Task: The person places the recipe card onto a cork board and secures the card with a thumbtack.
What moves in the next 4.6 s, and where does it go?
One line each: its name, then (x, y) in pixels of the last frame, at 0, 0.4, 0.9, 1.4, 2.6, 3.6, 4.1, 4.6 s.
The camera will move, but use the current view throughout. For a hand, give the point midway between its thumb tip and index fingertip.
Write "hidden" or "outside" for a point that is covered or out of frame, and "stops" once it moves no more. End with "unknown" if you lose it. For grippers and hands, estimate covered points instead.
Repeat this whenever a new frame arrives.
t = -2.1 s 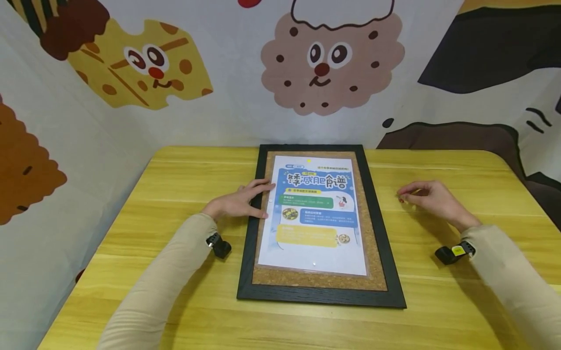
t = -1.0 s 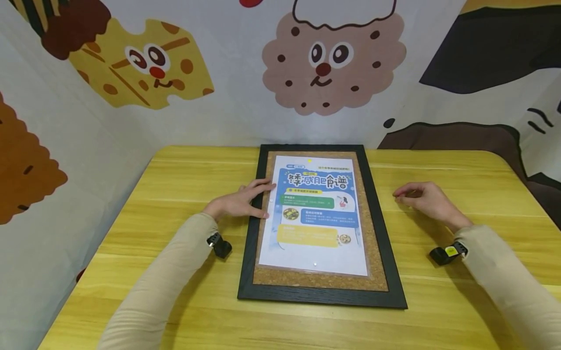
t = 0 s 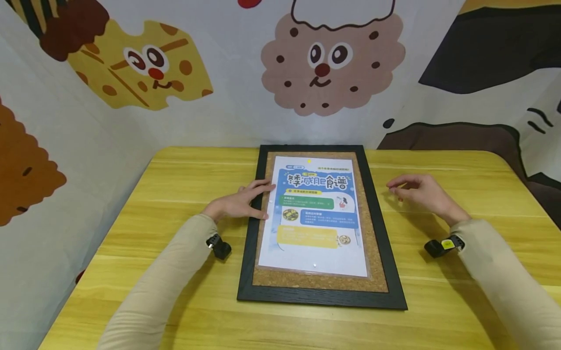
right hand: (393, 188) (383, 189) (372, 192) (365, 196) (358, 201) stops

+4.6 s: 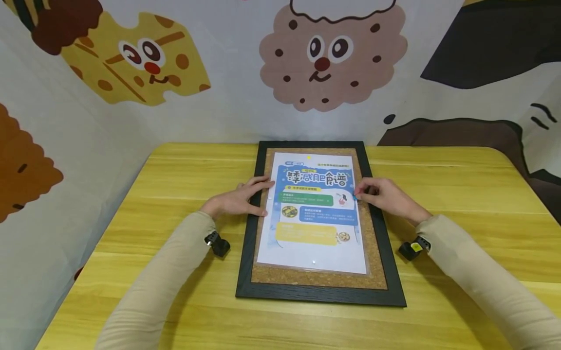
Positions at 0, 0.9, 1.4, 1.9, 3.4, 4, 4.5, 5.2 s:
right hand: (359, 196) (357, 196) (357, 198) (357, 197) (392, 188) (405, 194) (403, 197) (401, 194)

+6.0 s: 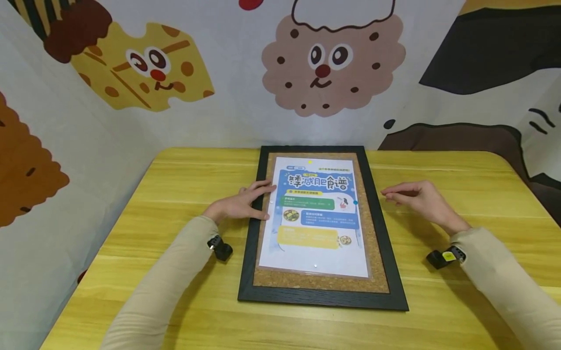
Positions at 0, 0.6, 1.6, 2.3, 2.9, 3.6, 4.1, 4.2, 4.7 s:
pink thumbtack: (386, 198) (371, 204) (350, 220) (337, 237) (327, 249) (321, 260) (321, 259) (318, 261) (315, 262)
right hand: (389, 195) (373, 202) (350, 223) (337, 241) (328, 258) (320, 266) (320, 268) (319, 271) (316, 271)

